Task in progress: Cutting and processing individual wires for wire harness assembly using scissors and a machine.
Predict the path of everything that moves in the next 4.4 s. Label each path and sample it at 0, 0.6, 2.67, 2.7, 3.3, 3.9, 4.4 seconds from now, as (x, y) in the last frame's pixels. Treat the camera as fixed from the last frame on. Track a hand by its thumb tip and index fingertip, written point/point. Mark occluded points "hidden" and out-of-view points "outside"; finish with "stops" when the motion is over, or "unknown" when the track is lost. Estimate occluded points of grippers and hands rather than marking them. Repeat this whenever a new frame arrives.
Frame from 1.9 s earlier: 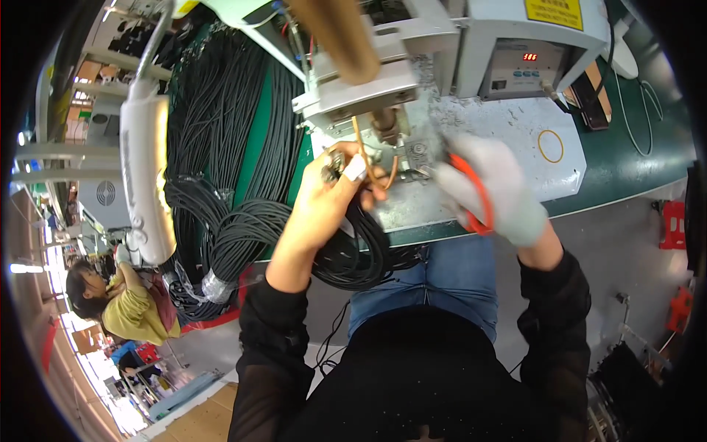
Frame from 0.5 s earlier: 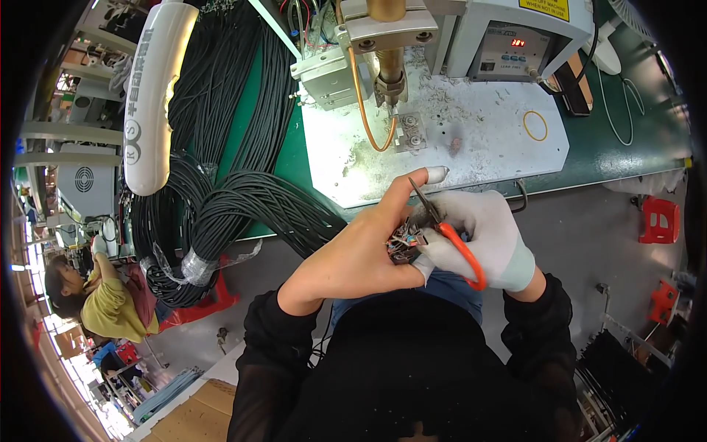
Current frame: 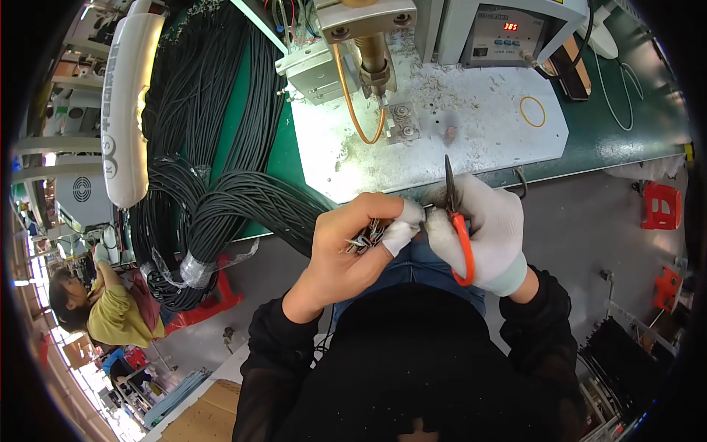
orange-handled scissors: (457, 221) (449, 229) (435, 230) (432, 228) (434, 124) (414, 105) (412, 105)
bundle of black cables: (263, 199) (269, 198) (265, 198) (266, 197) (249, 195) (247, 183) (243, 190)
left hand: (402, 234)/(401, 200) (402, 224)/(404, 219) (406, 199)/(393, 195) (405, 199)/(392, 195) (353, 125)/(353, 127) (357, 137)/(354, 129) (359, 135)/(353, 128)
right hand: (429, 212)/(438, 208) (425, 236)/(432, 215) (409, 231)/(415, 224) (408, 227)/(415, 220) (412, 124)/(429, 146) (393, 114)/(411, 131) (389, 113)/(406, 130)

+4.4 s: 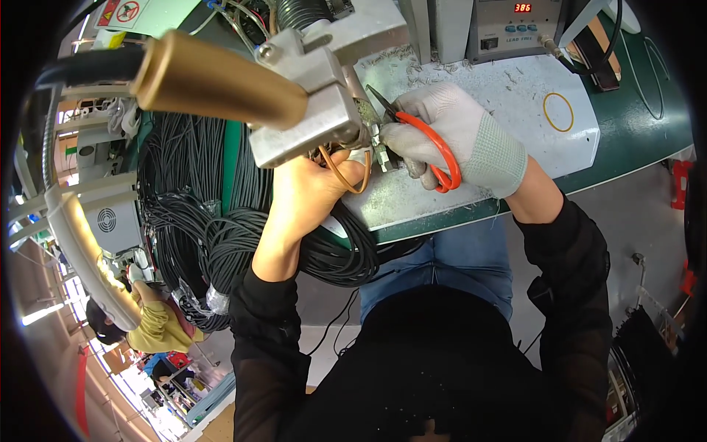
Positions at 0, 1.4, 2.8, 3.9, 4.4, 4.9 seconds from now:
orange-handled scissors: (412, 123) (484, 250) (458, 281) (454, 278) (449, 264) (417, 121)
bundle of black cables: (245, 236) (272, 252) (280, 258) (273, 252) (271, 245) (254, 235)
left hand: (358, 161)/(352, 151) (414, 261)/(418, 248) (421, 273)/(422, 258) (421, 255)/(406, 233) (405, 228)/(400, 215) (357, 149)/(355, 144)
right hand: (385, 137)/(408, 153) (456, 262)/(459, 252) (443, 274)/(449, 261) (438, 271)/(445, 256) (433, 261)/(433, 251) (387, 127)/(408, 149)

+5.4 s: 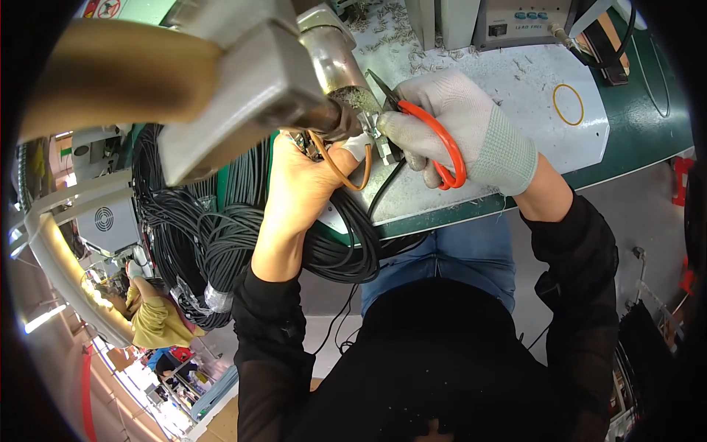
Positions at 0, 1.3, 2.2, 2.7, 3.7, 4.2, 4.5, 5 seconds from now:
orange-handled scissors: (416, 113) (453, 253) (478, 257) (466, 261) (449, 284) (446, 271) (448, 165) (424, 111)
bundle of black cables: (243, 230) (265, 251) (277, 255) (265, 252) (266, 252) (265, 245) (249, 241) (243, 233)
left hand: (360, 145)/(357, 129) (428, 261)/(428, 227) (427, 267)/(433, 260) (419, 252)/(401, 243) (417, 247)/(400, 244) (407, 242)/(401, 232) (344, 173)/(347, 160) (356, 145)/(355, 139)
right hand: (383, 138)/(409, 148) (427, 261)/(439, 242) (451, 279)/(453, 269) (468, 258)/(469, 236) (433, 269)/(445, 258) (425, 278)/(425, 266) (418, 168)/(433, 179) (389, 119)/(416, 141)

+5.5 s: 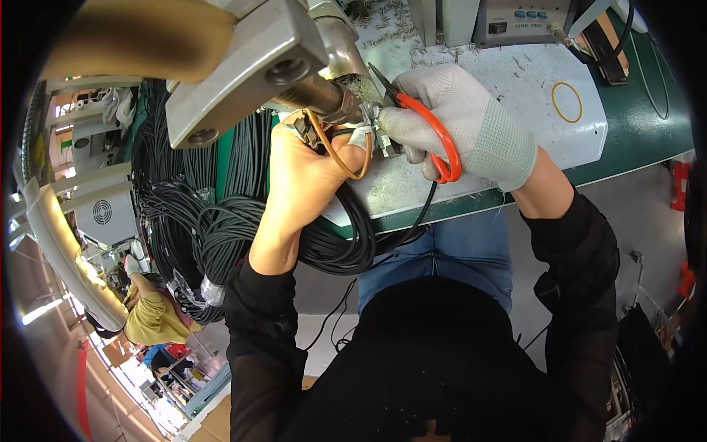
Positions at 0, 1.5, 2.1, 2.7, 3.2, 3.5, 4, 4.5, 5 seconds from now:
orange-handled scissors: (414, 108) (463, 237) (489, 261) (463, 258) (445, 269) (486, 270) (438, 259) (434, 254) (434, 126)
bundle of black cables: (241, 221) (257, 244) (263, 242) (256, 250) (228, 250) (235, 235) (239, 233) (246, 233) (236, 226)
left hand: (357, 147)/(360, 131) (427, 269)/(420, 245) (439, 275)/(443, 269) (418, 264)/(412, 248) (412, 245)/(402, 231) (446, 251)/(435, 227) (400, 241)/(387, 230) (404, 234)/(392, 222) (356, 140)/(355, 132)
right hand: (379, 118)/(404, 135) (430, 256)/(438, 230) (465, 262)/(470, 281) (447, 258)/(451, 241) (445, 252)/(435, 230) (459, 258)/(457, 254) (432, 249)/(429, 226) (428, 246)/(428, 226) (411, 129)/(425, 151)

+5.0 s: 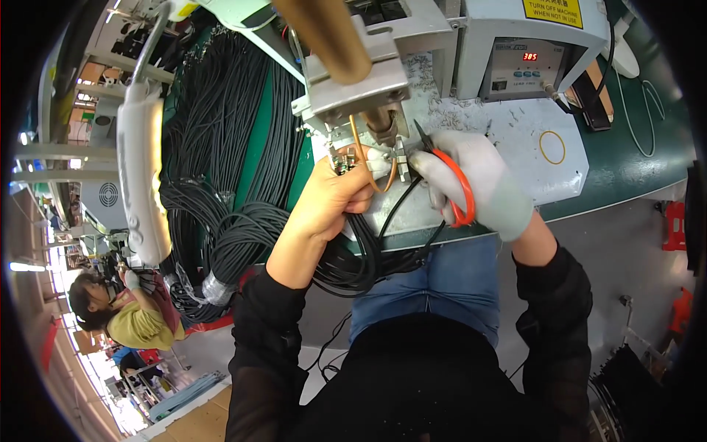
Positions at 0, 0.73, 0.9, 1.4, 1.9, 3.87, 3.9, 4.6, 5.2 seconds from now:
orange-handled scissors: (442, 160) (427, 145) (427, 145) (431, 150) (433, 271) (425, 273) (426, 273) (435, 281) (433, 278)
left hand: (377, 168)/(375, 161) (373, 175)/(373, 162) (364, 175)/(371, 172) (381, 171)/(373, 161) (417, 275)/(420, 228) (398, 252)/(394, 244) (397, 252)/(392, 245) (400, 261)/(390, 254) (401, 252)/(392, 242)
right hand: (424, 160)/(432, 180) (404, 152)/(422, 172) (405, 162)/(422, 173) (408, 156)/(422, 172) (423, 261)/(426, 236) (431, 262)/(426, 244) (432, 262)/(426, 245) (424, 266)/(428, 249) (406, 284)/(409, 287)

